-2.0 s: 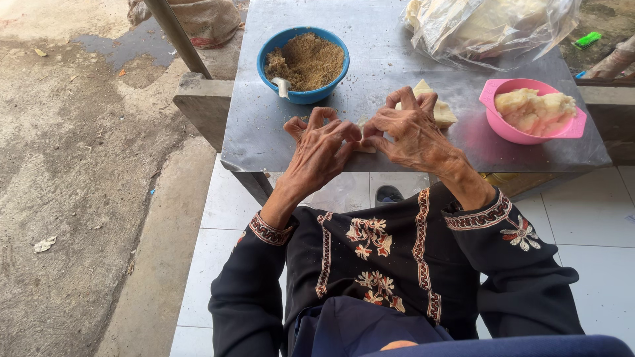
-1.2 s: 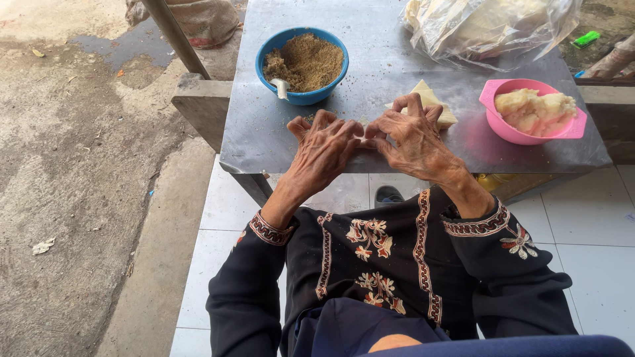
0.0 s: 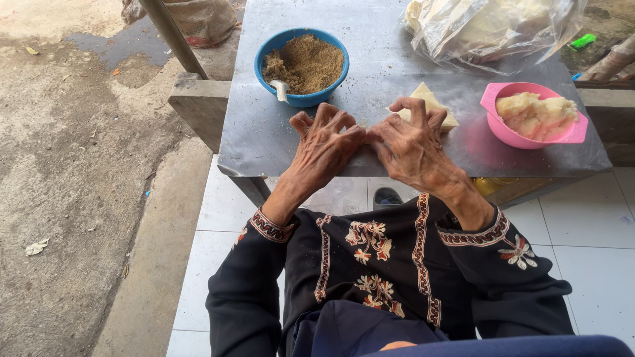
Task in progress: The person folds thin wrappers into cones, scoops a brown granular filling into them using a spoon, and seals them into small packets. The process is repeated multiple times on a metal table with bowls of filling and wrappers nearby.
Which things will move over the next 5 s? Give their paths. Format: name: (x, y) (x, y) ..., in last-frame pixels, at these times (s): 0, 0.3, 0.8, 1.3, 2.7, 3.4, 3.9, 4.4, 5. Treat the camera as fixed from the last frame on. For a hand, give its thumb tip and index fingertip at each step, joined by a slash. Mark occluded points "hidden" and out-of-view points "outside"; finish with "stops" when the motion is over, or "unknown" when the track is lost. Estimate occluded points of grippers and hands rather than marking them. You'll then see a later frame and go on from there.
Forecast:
thin pastry wrapper: (365, 132) (367, 133) (359, 129) (357, 118) hidden hidden hidden hidden hidden
thin pastry wrapper: hidden hidden hidden hidden hidden (412, 105) (418, 67) (425, 61) (470, 54)
left hand: (358, 144)/(364, 136) (355, 145)/(361, 137) (358, 140)/(363, 132) (330, 141)/(351, 106) (338, 132)/(341, 111) (350, 136)/(353, 112) (348, 133)/(347, 102) (393, 143)/(405, 109) (437, 120)/(427, 77)
right hand: (373, 144)/(371, 134) (370, 139)/(373, 134) (378, 138)/(366, 130) (367, 135)/(364, 113) (327, 179)/(330, 166) (411, 120)/(417, 113) (421, 65)/(421, 71) (437, 61)/(436, 56) (486, 53)/(489, 47)

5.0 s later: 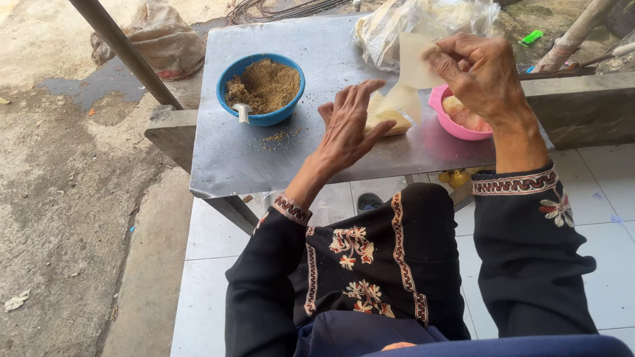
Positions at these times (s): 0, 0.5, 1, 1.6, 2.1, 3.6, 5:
thin pastry wrapper: (418, 60) (454, 43) (329, 153) (339, 162) stops
left hand: (394, 126)/(380, 86) (389, 98)/(392, 95) (309, 158)/(307, 136) (328, 179)/(320, 166) (340, 162)/(333, 137) (322, 184)/(318, 173) (315, 192)/(309, 170)
right hand: (429, 60)/(432, 54) (466, 38)/(464, 37) (341, 175)/(332, 160) (363, 133)/(357, 129) (464, 142)/(462, 132) (349, 144)/(330, 134) (364, 157)/(354, 152)

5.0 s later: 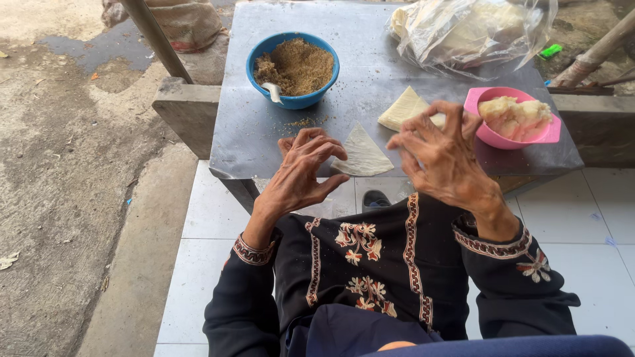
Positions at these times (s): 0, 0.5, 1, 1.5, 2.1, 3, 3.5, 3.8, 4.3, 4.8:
white plastic spoon: (273, 91) (291, 83) (309, 76) (342, 65) (350, 62) (385, 133) (388, 147) (388, 151) (370, 93) (277, 95)
left hand: (347, 183)/(343, 160) (348, 189)/(343, 164) (345, 187)/(342, 167) (344, 184)/(340, 171) (344, 186)/(341, 173) (341, 183)/(334, 166) (338, 177)/(335, 167) (337, 172)/(336, 166) (340, 172)/(335, 165) (343, 166)/(343, 160)
right hand: (401, 152)/(392, 146) (274, 90)/(280, 94) (329, 51)/(324, 57) (364, 42)/(355, 50) (371, 42)/(363, 50) (419, 114)/(408, 119) (415, 137)/(409, 138) (411, 151)/(409, 147) (400, 91)/(393, 84) (317, 113)/(308, 93)

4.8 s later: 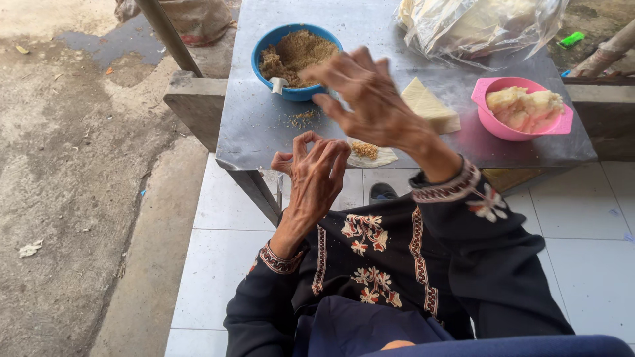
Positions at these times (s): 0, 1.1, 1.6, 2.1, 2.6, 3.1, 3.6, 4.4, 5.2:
thin pastry wrapper: (369, 154) (362, 144) (363, 143) (364, 135) (365, 136) (365, 138) (363, 131) stops
left hand: (345, 156)/(346, 150) (355, 171)/(356, 160) (348, 160)/(352, 154) (360, 169)/(357, 150) (355, 143)/(357, 131) (357, 144)/(357, 131) (358, 150)/(359, 142) (357, 145)/(360, 138) (359, 143)/(361, 134)
right hand: (318, 102)/(309, 82) (372, 164)/(372, 149) (366, 182)/(367, 157) (369, 151)/(372, 142) (369, 139)/(372, 132) (367, 143)/(368, 132) (368, 151)/(369, 141) (371, 147)/(372, 137) (373, 133)/(371, 124)

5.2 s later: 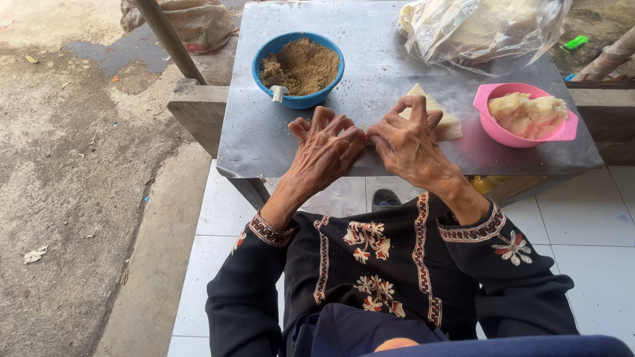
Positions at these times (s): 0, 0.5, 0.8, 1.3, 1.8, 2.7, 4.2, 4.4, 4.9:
thin pastry wrapper: (364, 136) (364, 138) (364, 136) (358, 135) (358, 131) (353, 122) (326, 227) (322, 229) (319, 229)
left hand: (358, 150)/(360, 141) (355, 144)/(363, 137) (356, 143)/(364, 135) (360, 146)/(359, 127) (355, 139)/(359, 124) (327, 140)/(343, 104) (326, 237)/(319, 214) (321, 234)/(322, 221) (318, 236)/(316, 222)
right hand: (373, 140)/(370, 132) (373, 142)/(373, 136) (371, 141)/(372, 133) (369, 139)/(373, 133) (370, 131)/(371, 130) (363, 137)/(360, 113) (338, 235)/(335, 222) (333, 232)/(328, 222) (332, 234)/(328, 224)

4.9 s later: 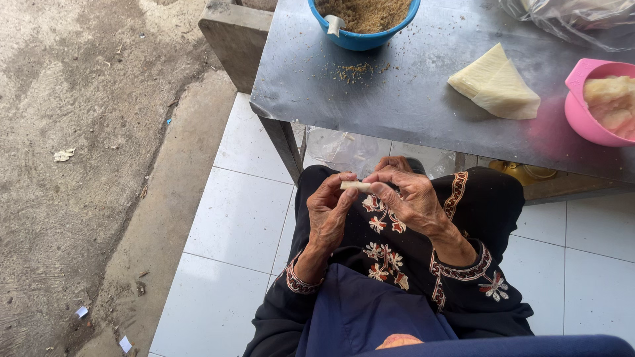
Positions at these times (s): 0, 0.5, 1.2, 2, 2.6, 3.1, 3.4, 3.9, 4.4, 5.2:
thin pastry wrapper: (355, 185) (359, 181) (354, 181) (353, 179) (340, 174) hidden hidden hidden hidden hidden
thin pastry wrapper: hidden hidden hidden hidden hidden hidden hidden hidden (525, 91) (505, 143)
left hand: (353, 192)/(352, 177) (358, 194)/(354, 178) (357, 189)/(355, 178) (354, 190)/(352, 173) (342, 177)/(343, 171) (336, 136)/(333, 129) (340, 127)/(336, 121) (323, 132)/(320, 127) (353, 161)/(341, 138) (486, 166)/(473, 100)
right hand: (370, 193)/(367, 182) (367, 188)/(368, 178) (362, 188)/(366, 181) (361, 185)/(362, 176) (362, 180)/(363, 168) (384, 180)/(385, 172) (392, 182)/(393, 176) (404, 178)/(405, 171) (514, 131)/(541, 106) (548, 118)/(515, 125)

